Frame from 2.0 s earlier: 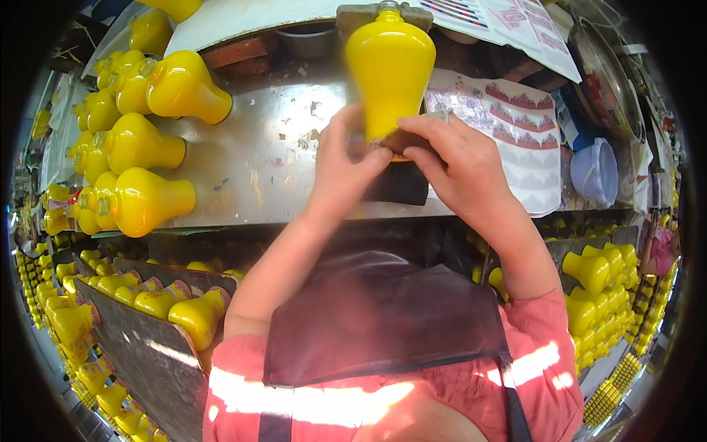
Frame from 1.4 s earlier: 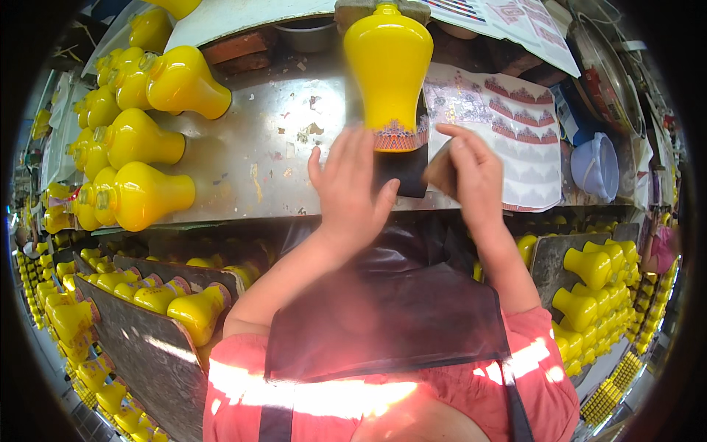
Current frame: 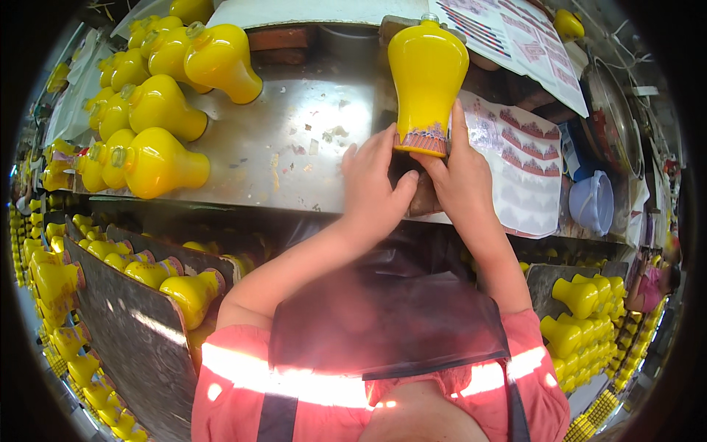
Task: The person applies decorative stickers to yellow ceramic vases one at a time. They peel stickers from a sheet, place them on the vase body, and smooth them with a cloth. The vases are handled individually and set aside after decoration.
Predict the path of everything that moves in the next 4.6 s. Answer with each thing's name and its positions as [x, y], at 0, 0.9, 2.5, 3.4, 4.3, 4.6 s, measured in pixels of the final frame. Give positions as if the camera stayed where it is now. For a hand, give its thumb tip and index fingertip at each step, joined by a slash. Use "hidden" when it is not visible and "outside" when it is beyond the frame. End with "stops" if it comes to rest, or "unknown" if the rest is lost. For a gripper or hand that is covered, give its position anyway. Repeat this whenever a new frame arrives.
brown flat scraper: [424, 194] [443, 200] [440, 199] [444, 207] [435, 201] [445, 198]
red and blue patterned border decal: [423, 139] [408, 145] [410, 148] [408, 150] [419, 147] [415, 150]
left hand: [409, 176]/[390, 127] [419, 156]/[402, 91] [409, 158]/[391, 94] [399, 144]/[385, 93] [398, 130]/[387, 85] [398, 133]/[386, 88]
right hand: [416, 153]/[455, 104] [425, 148]/[442, 115] [433, 148]/[436, 131] [433, 150]/[432, 124] [412, 150]/[424, 124] [427, 142]/[419, 125]

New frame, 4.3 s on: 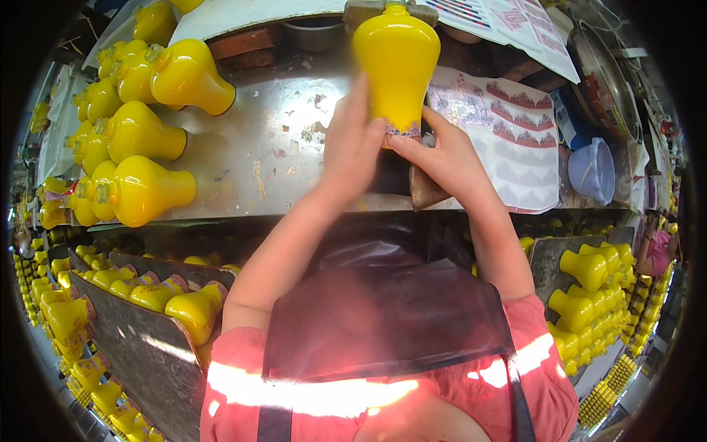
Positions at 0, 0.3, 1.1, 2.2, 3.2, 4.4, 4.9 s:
brown flat scraper: [425, 189] [436, 185] [434, 190] [424, 186] [426, 186] [424, 187] [420, 96]
red and blue patterned border decal: [402, 134] [398, 138] [394, 135] [396, 132] [387, 134] [399, 137] [393, 135]
left hand: [377, 119]/[360, 74] [378, 122]/[359, 77] [387, 147]/[368, 109] [385, 144]/[378, 136] [399, 129]/[362, 87] [388, 128]/[359, 84] [406, 143]/[359, 88]
right hand: [395, 139]/[406, 108] [410, 128]/[401, 111] [408, 135]/[404, 110] [404, 130]/[404, 113] [414, 127]/[407, 105] [418, 124]/[410, 107] [420, 118]/[419, 100]

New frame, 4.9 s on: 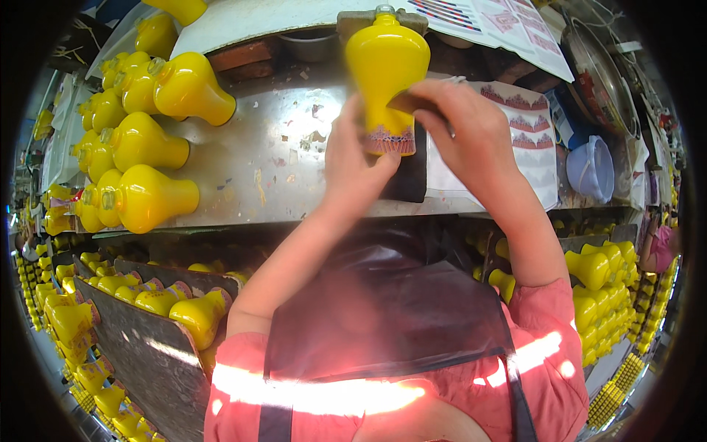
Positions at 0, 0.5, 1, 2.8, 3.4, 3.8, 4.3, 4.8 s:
brown flat scraper: [411, 103] [439, 123] [436, 149] [416, 155] [394, 131] [411, 113] [394, 168] [392, 167]
left hand: [401, 149]/[354, 97] [391, 150]/[360, 100] [382, 159]/[359, 96] [393, 152]/[377, 89] [394, 152]/[369, 84] [388, 152]/[360, 84] [384, 151]/[358, 87] [386, 149]/[370, 91]
right hand: [412, 124]/[410, 106] [427, 136]/[433, 110] [436, 138]/[442, 121] [423, 151]/[421, 128] [420, 123]/[414, 100] [431, 134]/[426, 116] [420, 158]/[417, 152] [396, 164]/[391, 154]

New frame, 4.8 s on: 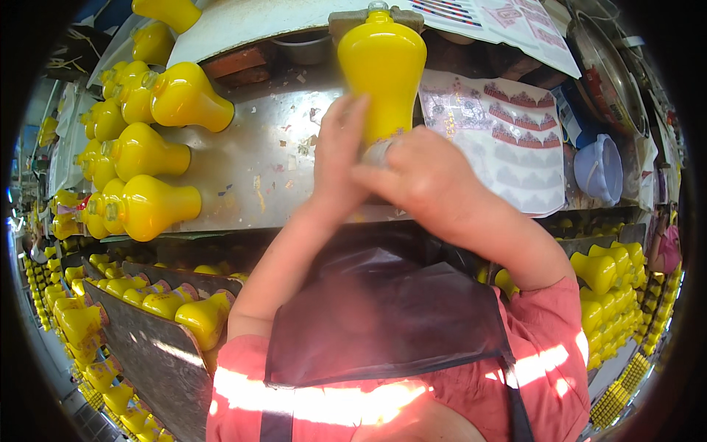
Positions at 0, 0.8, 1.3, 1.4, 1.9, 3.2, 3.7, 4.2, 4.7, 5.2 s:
brown flat scraper: [388, 173] [385, 171] [387, 176] [405, 145] [395, 147] [401, 98] [408, 118] [413, 128] [417, 129] [421, 130]
red and blue patterned border decal: [383, 147] [379, 149] [385, 151] [385, 151] [383, 148] [359, 135] [365, 131] [380, 143] stops
left hand: [385, 152]/[366, 94] [395, 157]/[363, 84] [391, 154]/[362, 84] [389, 154]/[359, 82] [389, 158]/[352, 82] [359, 145]/[347, 88] [353, 145]/[354, 94] [394, 157]/[349, 92] [384, 160]/[356, 99] [390, 154]/[351, 79]
right hand: [391, 170]/[385, 160] [415, 162]/[403, 156] [420, 164]/[413, 156] [429, 156]/[425, 143] [424, 156]/[421, 147] [410, 107]/[414, 73] [408, 138]/[425, 121] [426, 158]/[422, 143] [402, 169]/[389, 152] [423, 134]/[428, 108]

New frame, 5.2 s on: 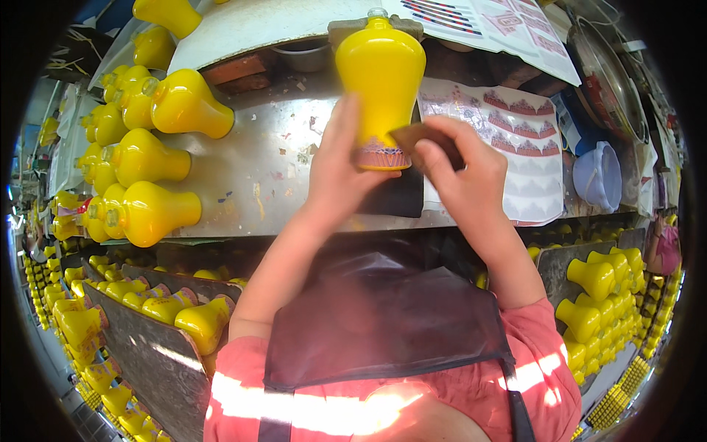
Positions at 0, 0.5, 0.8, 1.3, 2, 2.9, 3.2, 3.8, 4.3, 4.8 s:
yellow ceramic vase: [380, 84] [374, 79] [372, 75] [375, 86] [383, 91] [377, 92] [373, 101] [372, 105] [383, 95] [383, 94]
brown flat scraper: [420, 140] [406, 148] [412, 120] [381, 176] [380, 184] [408, 135] [531, 121] [522, 101] [534, 101] [486, 109]
red and blue patterned border decal: [382, 156] [357, 141] [358, 139] [367, 155] [383, 159] [379, 166] [378, 171] [379, 177] [386, 167] [386, 167]
calligraphy label decal: [505, 22] [505, 22] [505, 22] [505, 22] [505, 22] [505, 22] [505, 22] [510, 28] [516, 43] [419, 18]
left hand: [389, 163]/[351, 88] [360, 157]/[353, 100] [342, 151]/[354, 105] [377, 165]/[342, 105] [381, 162]/[361, 108] [369, 95]/[355, 67] [364, 109]/[333, 70] [367, 122]/[349, 83] [374, 106]/[334, 67] [387, 102]/[338, 55]
right hand: [421, 144]/[427, 119] [411, 137]/[417, 105] [412, 118]/[422, 90] [392, 183]/[397, 179] [404, 184]/[395, 179] [429, 137]/[417, 124] [527, 68]/[519, 70] [514, 64]/[514, 48] [526, 55]/[523, 51] [451, 40]/[441, 35]

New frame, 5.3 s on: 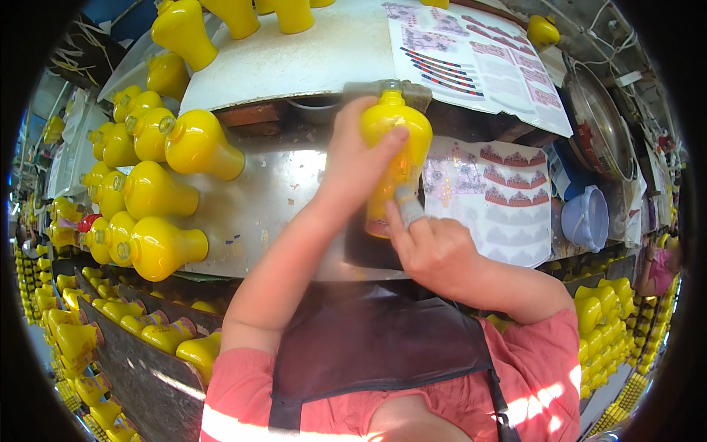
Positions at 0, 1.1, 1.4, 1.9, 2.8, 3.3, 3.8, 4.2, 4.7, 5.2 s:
brown flat scraper: hidden [439, 203] [426, 222] [431, 206] [429, 227] [426, 233] [427, 229] [426, 225] [428, 203] [458, 146]
calligraphy label decal: [402, 171] [395, 149] [396, 154] stops
left hand: [394, 129]/[367, 99] [390, 175]/[356, 114] [371, 180]/[347, 134] [396, 171]/[365, 107] [378, 185]/[346, 133] [381, 191]/[347, 131] [382, 189]/[345, 129] [386, 189]/[348, 131] [399, 190]/[348, 133] [400, 190]/[348, 134]
right hand: [404, 226]/[393, 201] [415, 153]/[411, 103] [408, 187]/[435, 123] [423, 150]/[422, 103] [413, 185]/[436, 127] [406, 195]/[435, 129] [409, 191]/[436, 128] [412, 185]/[434, 127] [403, 153]/[419, 115] [451, 99]/[441, 97]

